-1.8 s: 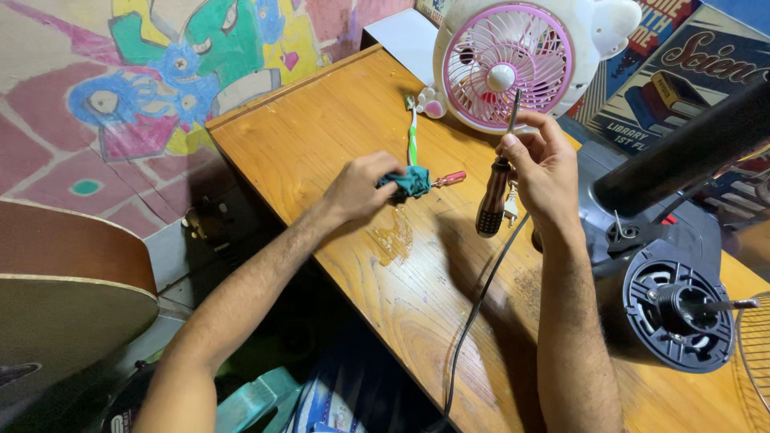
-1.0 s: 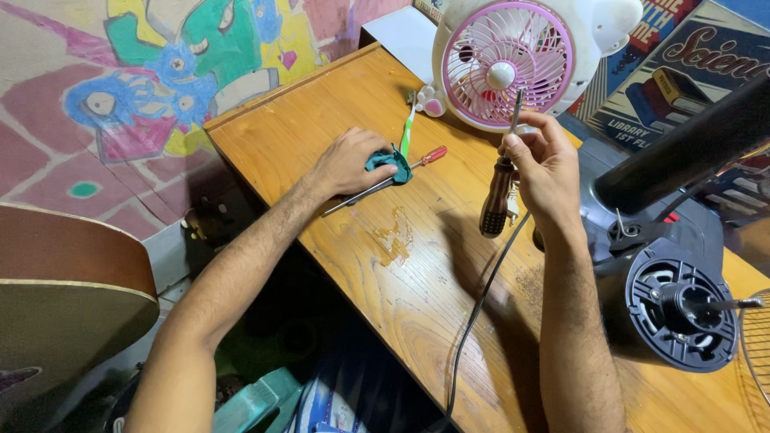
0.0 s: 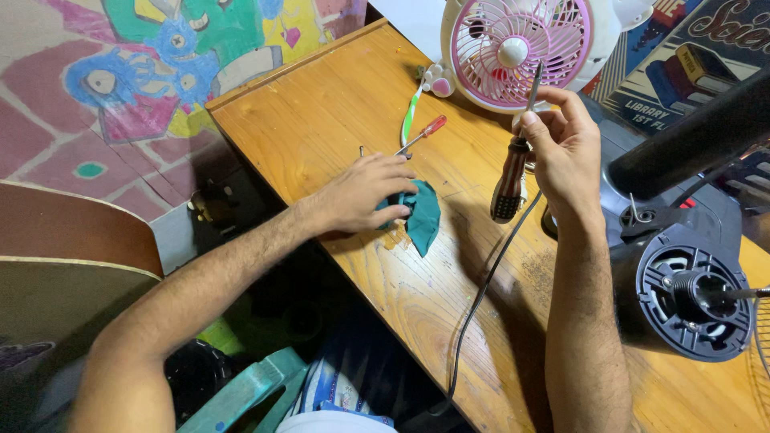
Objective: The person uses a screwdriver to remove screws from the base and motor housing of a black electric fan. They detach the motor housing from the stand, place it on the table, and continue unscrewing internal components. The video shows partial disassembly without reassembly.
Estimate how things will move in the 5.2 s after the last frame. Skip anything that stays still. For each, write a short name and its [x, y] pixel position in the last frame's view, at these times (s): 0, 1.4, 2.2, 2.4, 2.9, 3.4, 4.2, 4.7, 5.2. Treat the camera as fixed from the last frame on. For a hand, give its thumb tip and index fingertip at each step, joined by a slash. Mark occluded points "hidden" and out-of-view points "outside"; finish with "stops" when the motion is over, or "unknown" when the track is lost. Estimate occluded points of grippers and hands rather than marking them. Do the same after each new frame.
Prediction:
large screwdriver with brown and white handle: [514, 168] [573, 194] outside outside outside outside outside outside outside
teal cloth: [415, 213] [368, 218] stops
left hand: [404, 215]/[414, 189] [567, 238]/[570, 180] outside outside outside [743, 303]/[742, 292] [708, 296]/[716, 286] [723, 285]/[729, 289] [696, 321]/[712, 308]
right hand: [526, 116]/[531, 97] [586, 149]/[605, 108] outside outside outside outside outside outside outside

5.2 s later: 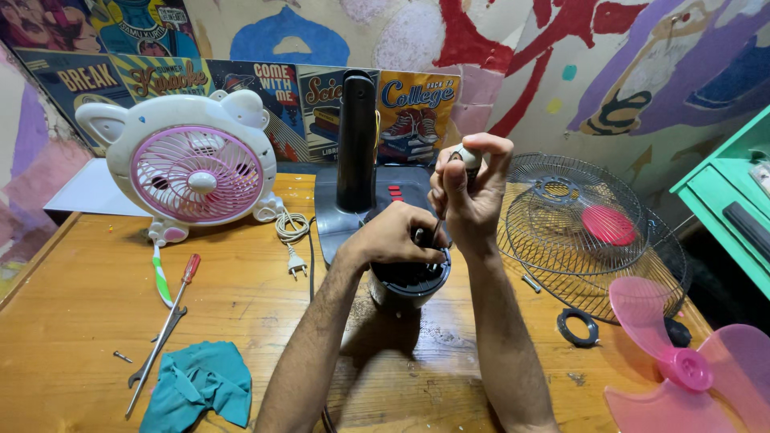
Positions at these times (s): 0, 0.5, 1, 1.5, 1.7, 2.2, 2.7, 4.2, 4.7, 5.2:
large screwdriver with brown and white handle: [456, 180] [445, 178] [453, 180] [437, 170] [445, 170] [450, 178] [448, 176] [466, 170] stops
left hand: [441, 261]/[443, 245] [437, 249]/[442, 242] [433, 244]/[440, 228] [431, 242]/[439, 235] [430, 241]/[445, 233] [435, 238]/[438, 227] [437, 235]/[433, 231] [471, 212]/[448, 188] [460, 208]/[463, 191] [466, 211]/[442, 189]
right hand: [455, 167]/[470, 145] [473, 154]/[459, 143] [477, 155]/[473, 132] [470, 147]/[450, 121] [463, 164]/[462, 128] [479, 151]/[451, 131] [452, 168]/[466, 127] [450, 168]/[483, 131] [483, 168]/[479, 126] [440, 174]/[463, 133]

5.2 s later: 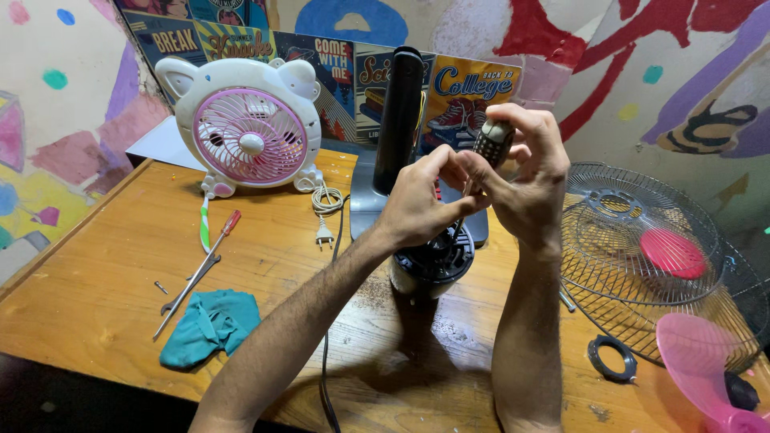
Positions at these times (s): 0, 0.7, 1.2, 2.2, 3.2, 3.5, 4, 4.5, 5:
left hand: [487, 202]/[466, 176] [486, 203]/[480, 185] [496, 207]/[456, 186] [478, 207]/[484, 188] [494, 212]/[477, 176] [475, 197]/[491, 176] [485, 210]/[480, 182] [470, 191]/[491, 170] [489, 209]/[472, 184]
right hand: [461, 157]/[492, 118] [503, 155]/[517, 109] [472, 166]/[519, 116] [477, 153]/[514, 118] [470, 154]/[499, 109] [499, 147]/[514, 105] [479, 154]/[519, 116] [505, 142]/[513, 108] [465, 160]/[507, 110]

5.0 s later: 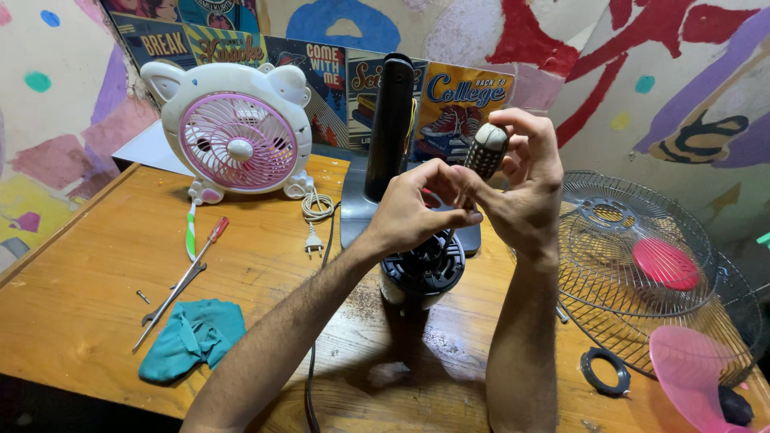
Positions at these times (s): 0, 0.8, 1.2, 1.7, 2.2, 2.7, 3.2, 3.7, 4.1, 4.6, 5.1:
large screwdriver with brown and white handle: [480, 166] [482, 166] [483, 163] [482, 169] [484, 169] [555, 165] [527, 174] [476, 176] [465, 188] [459, 191] [457, 190]
left hand: [477, 220]/[460, 195] [470, 212]/[466, 190] [476, 214]/[477, 190] [471, 218]/[466, 196] [460, 255]/[459, 205] [447, 251]/[451, 230] [444, 251]/[447, 243] [453, 254]/[447, 246] [444, 258]/[445, 248] [439, 260]/[438, 255] [454, 250]/[450, 245]
right hand: [451, 171]/[494, 120] [469, 162]/[509, 122] [482, 158]/[514, 108] [473, 173]/[508, 125] [511, 160]/[518, 114] [590, 143]/[611, 106] [546, 141]/[549, 105] [479, 180]/[464, 156] [461, 190]/[452, 170] [460, 193]/[447, 177] [460, 194]/[443, 175]

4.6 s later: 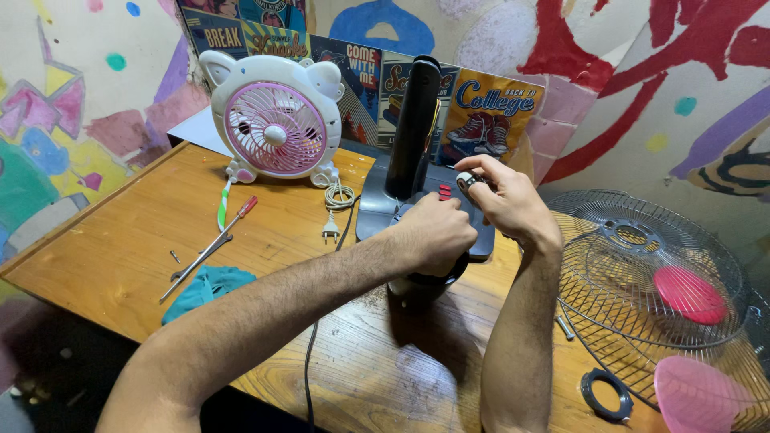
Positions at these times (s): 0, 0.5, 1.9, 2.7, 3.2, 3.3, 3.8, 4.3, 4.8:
large screwdriver with brown and white handle: [469, 184] [467, 183] [460, 191] [460, 191] [457, 193] [458, 193] [470, 184] [559, 182] [600, 224]
left hand: [444, 249]/[443, 245] [459, 242]/[457, 237] [445, 240]/[449, 235] [456, 238]/[450, 235] [451, 247]/[452, 241] [456, 243]/[452, 239] [460, 235]/[458, 230] [472, 255]/[471, 252] [521, 327]/[521, 316]
right hand: [469, 185]/[460, 169] [470, 187]/[456, 168] [464, 192]/[451, 179] [463, 193]/[453, 183] [459, 194]/[449, 182] [460, 194]/[450, 182] [471, 187]/[462, 170] [565, 179]/[553, 144] [611, 219]/[595, 187]

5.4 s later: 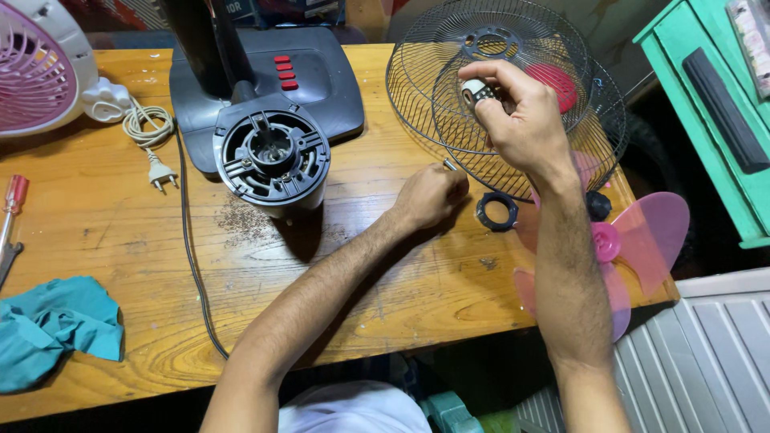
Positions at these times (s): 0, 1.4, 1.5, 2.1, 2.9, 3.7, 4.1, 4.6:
large screwdriver with brown and white handle: [480, 96] [363, 94] [349, 89] [287, 89] [286, 91] [280, 92] [273, 121] [264, 103]
left hand: [467, 196]/[458, 192] [359, 204]/[358, 183] [344, 196]/[341, 175] [288, 174]/[282, 154] [289, 174]/[284, 158] [286, 176]/[281, 161] [297, 179]/[261, 134] [311, 189]/[290, 150]
right hand: [483, 101]/[465, 74] [361, 65]/outside [347, 62]/outside [273, 91]/[284, 7] [275, 94]/[286, 20] [259, 90]/[272, 18] [268, 35]/[297, 22] [265, 20]/[284, 14]

